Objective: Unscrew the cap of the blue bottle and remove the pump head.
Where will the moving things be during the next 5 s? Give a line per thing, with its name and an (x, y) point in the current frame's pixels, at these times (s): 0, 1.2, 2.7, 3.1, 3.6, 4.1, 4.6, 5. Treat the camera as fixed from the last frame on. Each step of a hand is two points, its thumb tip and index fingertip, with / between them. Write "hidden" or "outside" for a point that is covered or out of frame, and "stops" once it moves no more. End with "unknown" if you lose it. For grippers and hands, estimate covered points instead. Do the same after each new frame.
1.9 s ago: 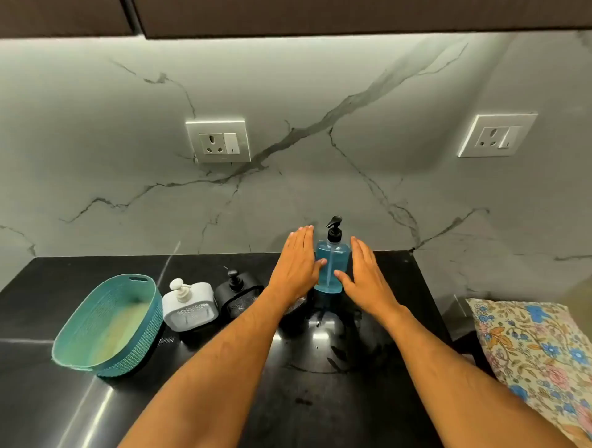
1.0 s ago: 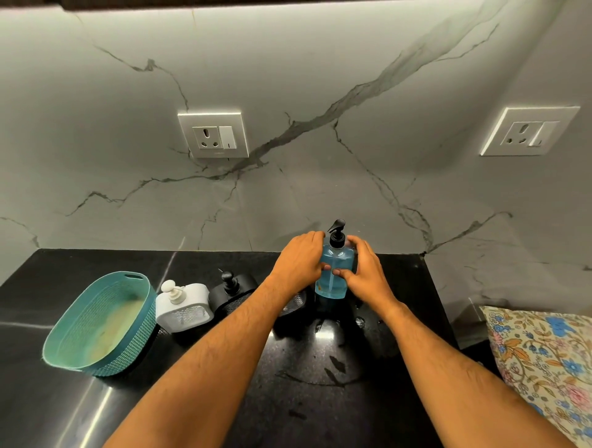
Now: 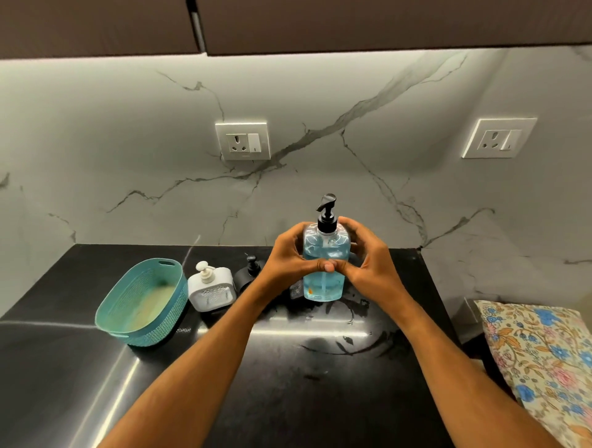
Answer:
clear bottle of blue liquid: (326, 263) (291, 290) (300, 281) (305, 281) (306, 282) (306, 283) (306, 284) (308, 288)
black pump head with long white tube: (327, 216) (291, 247) (309, 237) (321, 212) (339, 169) (354, 166) (391, 168) (401, 234)
left hand: (335, 261)/(323, 233) (300, 286)/(290, 255) (317, 273)/(303, 248) (318, 277)/(304, 250) (320, 278)/(305, 252) (320, 277)/(305, 252) (322, 280)/(305, 255) (325, 288)/(306, 262)
right hand: (325, 263)/(338, 221) (291, 264)/(298, 213) (287, 252)/(312, 201) (300, 222)/(320, 197) (316, 166)/(345, 146) (331, 162)/(362, 141) (372, 160)/(401, 144) (389, 232)/(401, 226)

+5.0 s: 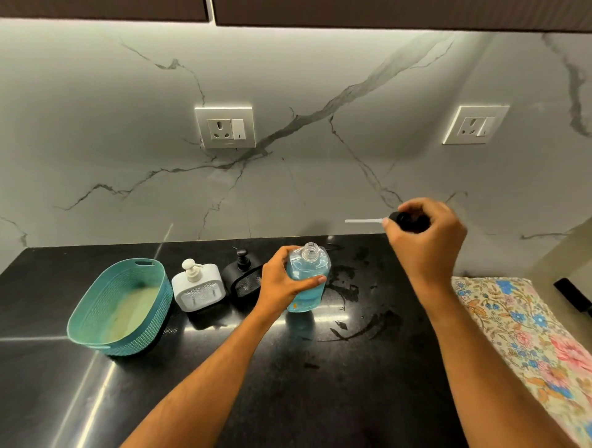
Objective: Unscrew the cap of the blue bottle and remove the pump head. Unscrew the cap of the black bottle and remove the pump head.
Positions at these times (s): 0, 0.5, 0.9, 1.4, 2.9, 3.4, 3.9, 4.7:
clear bottle of blue liquid: (306, 279) (310, 288) (311, 289) (311, 290) (344, 283) stops
black pump head with long white tube: (401, 221) (374, 288) (370, 304) (371, 308) (389, 310) stops
left hand: (324, 278)/(302, 253) (328, 288)/(307, 265) (328, 290)/(307, 267) (323, 295)/(305, 267) (359, 285)/(339, 260) (360, 287)/(341, 258) (350, 289)/(326, 255) (302, 291)/(271, 256)
right hand: (389, 218)/(400, 212) (366, 293)/(374, 287) (360, 313)/(367, 300) (361, 318)/(368, 303) (380, 318)/(388, 301) (377, 320)/(387, 300) (376, 319)/(391, 299) (312, 298)/(316, 279)

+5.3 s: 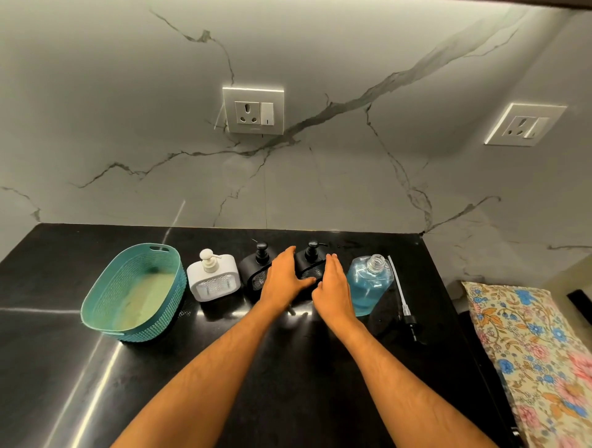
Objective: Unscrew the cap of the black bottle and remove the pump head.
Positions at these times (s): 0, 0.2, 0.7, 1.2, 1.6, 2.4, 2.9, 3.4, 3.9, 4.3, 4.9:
black square dispenser bottle: (312, 268) (310, 268) (305, 283) (295, 305) (286, 311) (282, 324) (282, 325) (284, 328) (290, 324) (283, 318) (282, 326)
black pump head with short tube: (313, 249) (313, 250) (308, 259) (297, 282) (288, 294) (294, 300) (296, 301) (298, 306) (314, 294) (334, 295) (324, 350)
left hand: (317, 279)/(294, 247) (311, 273)/(300, 256) (302, 283)/(294, 261) (285, 308)/(283, 277) (290, 319)/(283, 285) (288, 328)/(286, 295) (290, 329)/(289, 297) (291, 334)/(291, 302) (292, 332)/(287, 302) (283, 327)/(275, 303) (292, 336)/(271, 323)
right hand: (324, 288)/(332, 254) (324, 287)/(330, 254) (318, 281)/(325, 263) (302, 307)/(312, 276) (294, 315)/(305, 284) (278, 316)/(288, 276) (286, 312)/(295, 261) (282, 318)/(298, 267) (303, 301)/(303, 275) (324, 298)/(323, 286) (314, 360)/(324, 356)

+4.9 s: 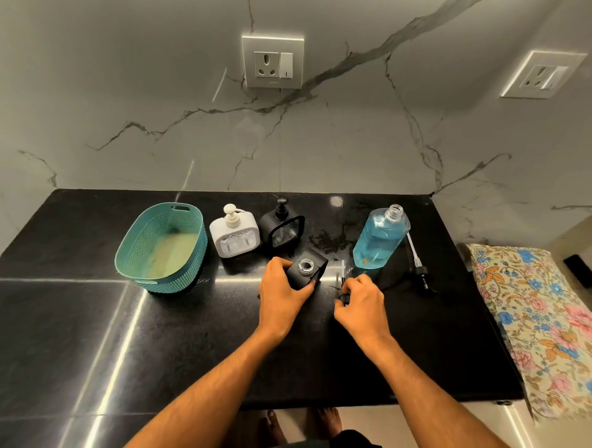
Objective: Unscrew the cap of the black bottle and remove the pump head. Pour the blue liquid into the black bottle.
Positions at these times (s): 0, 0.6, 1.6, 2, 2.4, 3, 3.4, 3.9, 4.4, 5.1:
clear bottle of blue liquid: (379, 238) (379, 238) (379, 238) (379, 238) (392, 230) (394, 230) (393, 232) (397, 219) (380, 208) (367, 215)
black square dispenser bottle: (306, 272) (303, 274) (305, 270) (312, 255) (320, 244) (322, 240) (321, 237) (327, 232) (324, 228) (325, 226)
black pump head with short tube: (344, 295) (342, 299) (345, 309) stops
left hand: (316, 281)/(295, 270) (314, 287)/(292, 266) (317, 283)/(297, 267) (326, 267)/(305, 251) (334, 254)/(313, 239) (336, 250)/(314, 232) (339, 247)/(316, 228) (345, 241)/(319, 223) (341, 241)/(315, 224) (345, 237)/(315, 224)
right hand: (335, 304)/(344, 299) (331, 310)/(342, 294) (350, 283)/(362, 276) (378, 256)/(412, 225) (374, 254)/(390, 217) (369, 253)/(385, 224) (369, 249)/(385, 228) (370, 238)/(390, 215) (361, 225)/(384, 195) (360, 232)/(378, 198)

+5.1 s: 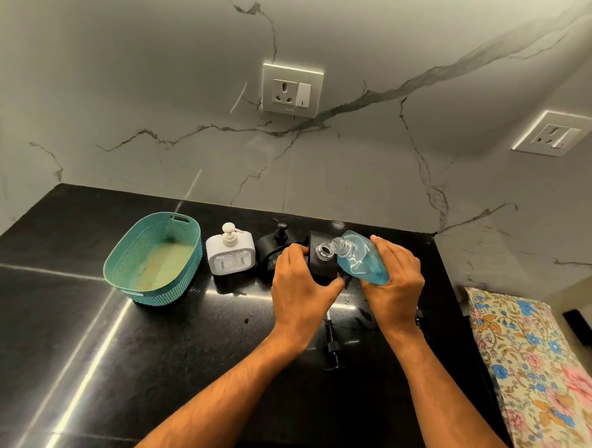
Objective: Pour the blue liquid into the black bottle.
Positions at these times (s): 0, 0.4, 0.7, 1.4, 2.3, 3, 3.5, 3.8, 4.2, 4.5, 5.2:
clear bottle of blue liquid: (366, 260) (373, 259) (379, 257) (384, 255) (388, 254) (390, 255) stops
right hand: (357, 269)/(379, 237) (361, 267)/(379, 234) (363, 265)/(382, 231) (369, 264)/(385, 229) (374, 263)/(386, 228) (374, 264)/(386, 229) stops

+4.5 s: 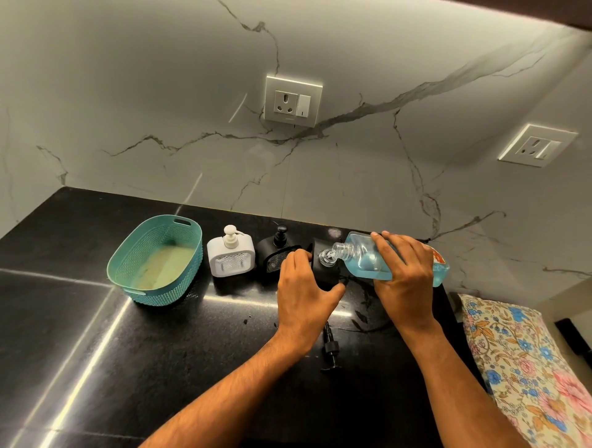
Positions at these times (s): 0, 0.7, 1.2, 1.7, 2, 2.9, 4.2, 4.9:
right hand: (371, 268)/(383, 234) (373, 267)/(383, 232) (373, 265)/(383, 231) (373, 266)/(383, 231) (372, 266)/(383, 231) (374, 266)/(383, 231) (371, 268)/(382, 233) (359, 269)/(381, 240)

